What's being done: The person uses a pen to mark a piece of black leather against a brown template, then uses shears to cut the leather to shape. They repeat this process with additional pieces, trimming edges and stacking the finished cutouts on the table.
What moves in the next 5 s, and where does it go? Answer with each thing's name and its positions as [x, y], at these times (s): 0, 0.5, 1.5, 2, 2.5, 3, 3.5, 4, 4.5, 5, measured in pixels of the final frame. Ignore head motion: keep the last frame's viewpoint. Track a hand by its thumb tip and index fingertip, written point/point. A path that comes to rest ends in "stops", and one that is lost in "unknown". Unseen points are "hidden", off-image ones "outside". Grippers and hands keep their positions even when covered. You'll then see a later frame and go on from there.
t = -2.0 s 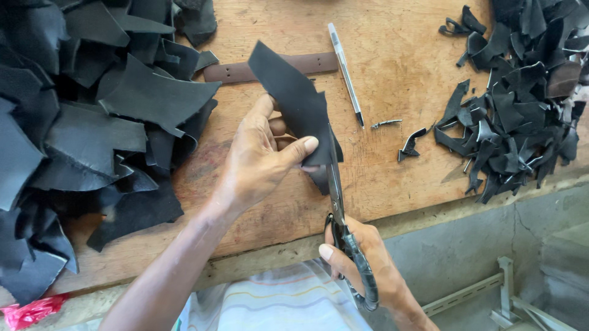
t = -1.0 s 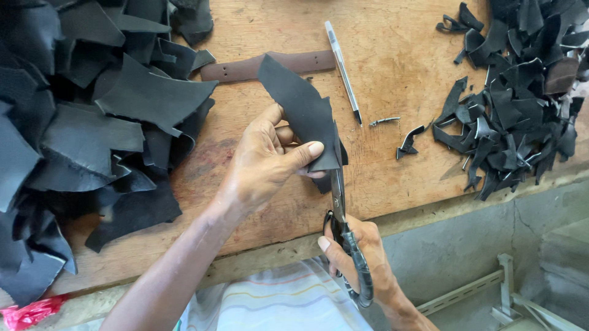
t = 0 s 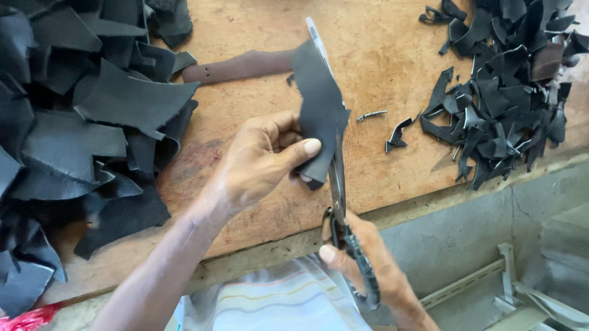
large metal shears with black handles: [339, 213] [344, 208] [340, 206] [340, 208] [336, 217] [340, 212] [336, 216] [341, 217] [342, 224] [342, 236]
long black leather cutout: [321, 109] [323, 114] [320, 109] [322, 112] [321, 116] [324, 124] [322, 128] [329, 135] [331, 141] [331, 155]
left hand: [318, 143]/[325, 132] [318, 149]/[326, 146] [314, 141]/[320, 146] [316, 143]/[326, 145] [314, 123]/[320, 126] [316, 131]/[325, 131] [315, 132]/[320, 139] [321, 138]/[329, 139] [327, 144]/[333, 152] [326, 130]/[335, 138]
right hand: [322, 250]/[332, 247] [335, 243]/[343, 247] [327, 236]/[339, 241] [326, 237]/[336, 244] [321, 246]/[334, 250] [324, 234]/[332, 236] [320, 233]/[331, 239] [325, 241]/[330, 239] [326, 235]/[333, 240] [323, 239]/[332, 240]

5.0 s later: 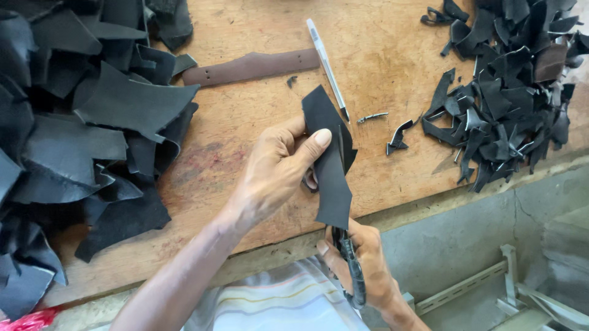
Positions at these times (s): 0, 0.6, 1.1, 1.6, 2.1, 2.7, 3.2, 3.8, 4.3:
large metal shears with black handles: [342, 239] [363, 249] [371, 205] [346, 215] [345, 217] [382, 199] [390, 157] [393, 130] [386, 119]
long black leather cutout: [331, 158] [346, 169] [322, 169] [298, 180] [295, 179] [308, 168] [298, 203] [262, 166] [254, 173]
small black leather rectangle: hidden hidden hidden [322, 182] [322, 182] [322, 182] [322, 182] [322, 182] [308, 170]
narrow black leather offcut: [349, 152] [362, 156] [351, 136] stops
left hand: [326, 134]/[335, 141] [347, 144]/[355, 153] [339, 142]/[350, 129] [328, 167]/[329, 179] [326, 173]/[320, 186] [304, 168]/[311, 150] [301, 165]/[312, 163] [265, 165]/[255, 131] [252, 185]/[240, 158]
right hand: [323, 242]/[332, 244] [337, 233]/[340, 235] [348, 239]/[353, 240] [334, 257]/[346, 247] [336, 253]/[349, 252] [349, 226]/[353, 221] [345, 197]/[357, 184] [368, 165]/[394, 159] [319, 183]/[341, 160]

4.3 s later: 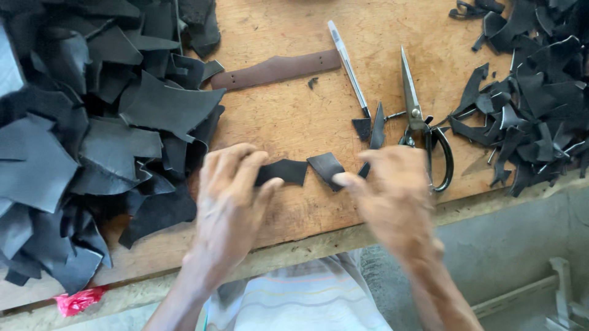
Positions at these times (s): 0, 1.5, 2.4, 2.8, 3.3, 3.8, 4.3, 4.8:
large metal shears with black handles: [417, 121] [417, 121] [417, 121] [411, 119] [479, 110] [403, 95] [413, 74] [413, 74]
long black leather cutout: [276, 172] outside outside stops
small black leather rectangle: [327, 170] outside outside stops
narrow black leather offcut: [375, 133] [375, 133] [375, 133] [375, 133] [445, 120] hidden hidden hidden
left hand: [274, 184]/[263, 158] outside outside [350, 174]/[356, 114] [422, 170]/[432, 123] [352, 152]/[373, 98] [240, 157]/[242, 129] [183, 124]/[141, 80]
right hand: [341, 183]/[362, 160] outside outside [413, 165]/[439, 136] [449, 174]/[471, 138] [392, 148]/[411, 123] [351, 131]/[364, 94] [279, 132]/[278, 112]

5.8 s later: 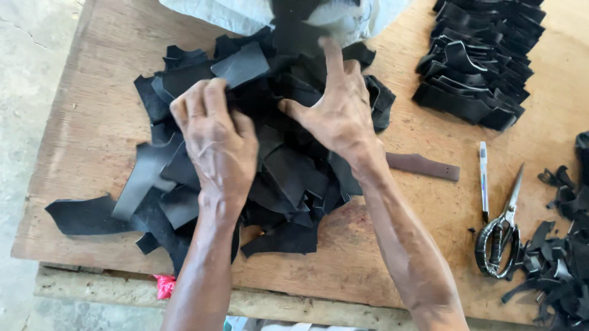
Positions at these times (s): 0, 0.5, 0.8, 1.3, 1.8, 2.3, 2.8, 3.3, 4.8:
textured black leather piece: hidden hidden hidden hidden [327, 73] [330, 104] [346, 169] [392, 232] [404, 251]
broad black leather scrap with slit: [241, 97] hidden hidden hidden [168, 70] [182, 85] [195, 168] stops
bunch of black leather scraps: [308, 83] [331, 98] [330, 101] [316, 108] [294, 143] stops
left hand: [234, 111]/[220, 79] [287, 151]/[234, 62] [249, 111]/[217, 65] [275, 135]/[258, 92] [210, 102]/[191, 107] [203, 102]/[186, 82] [330, 177]/[301, 119] [378, 209]/[390, 188] [384, 273]/[398, 250]
right hand: [288, 113]/[332, 46] [374, 60]/[349, 67] [393, 56]/[341, 62] [354, 77]/[328, 78] [319, 98]/[307, 80] [331, 124]/[317, 96] [373, 169]/[365, 155] [420, 233]/[421, 208] [483, 245]/[516, 240]

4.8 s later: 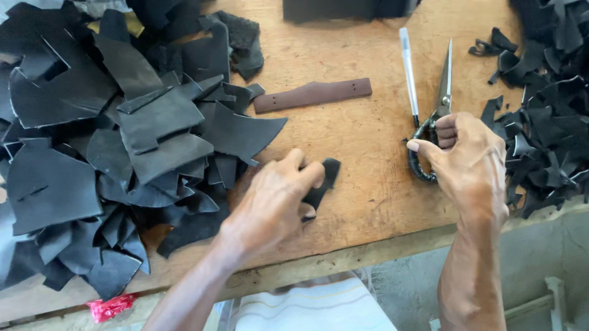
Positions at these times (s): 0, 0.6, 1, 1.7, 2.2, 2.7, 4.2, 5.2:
large metal shears with black handles: [444, 108] [440, 108] [504, 142] [351, 204] [349, 208] [396, 170] [345, 208] [354, 218]
textured black leather piece: [319, 184] [313, 168] [308, 153] [318, 153] [317, 153] [335, 172] [318, 157] [334, 174]
left hand: [306, 213]/[312, 186] [321, 190]/[323, 167] [329, 174]/[309, 170] [340, 186]/[332, 153] [335, 179]/[312, 150] [335, 195]/[341, 174] [336, 187]/[332, 145] [348, 205]/[349, 161]
right hand: [410, 146]/[443, 127] [427, 164]/[455, 148] [465, 182]/[462, 178] [339, 258]/[344, 240] [336, 254]/[343, 242] [346, 216]/[362, 189] [328, 245]/[338, 244] [335, 241]/[345, 241]

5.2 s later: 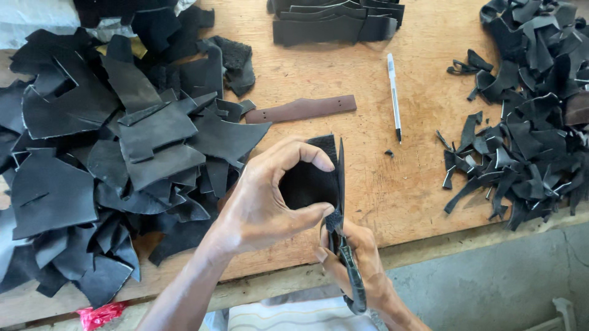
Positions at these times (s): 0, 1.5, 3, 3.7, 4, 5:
large metal shears with black handles: [338, 228] [343, 209] [292, 181] [392, 164] [421, 148] [415, 162]
brown leather template: [301, 109] [301, 109] [301, 109] [301, 109] [301, 109] [326, 181]
textured black leather piece: [310, 182] [300, 191] [259, 201] [329, 185] [319, 187] [288, 190]
left hand: [324, 212]/[323, 169] [311, 213]/[312, 177] [278, 218]/[268, 208] [324, 194]/[330, 181] [307, 202]/[316, 186] [323, 228]/[323, 195]
right hand: [318, 250]/[328, 250] [323, 242]/[346, 238] [332, 160]/[337, 159] [363, 213]/[373, 188] [379, 184]/[387, 167] [365, 188]/[365, 180]

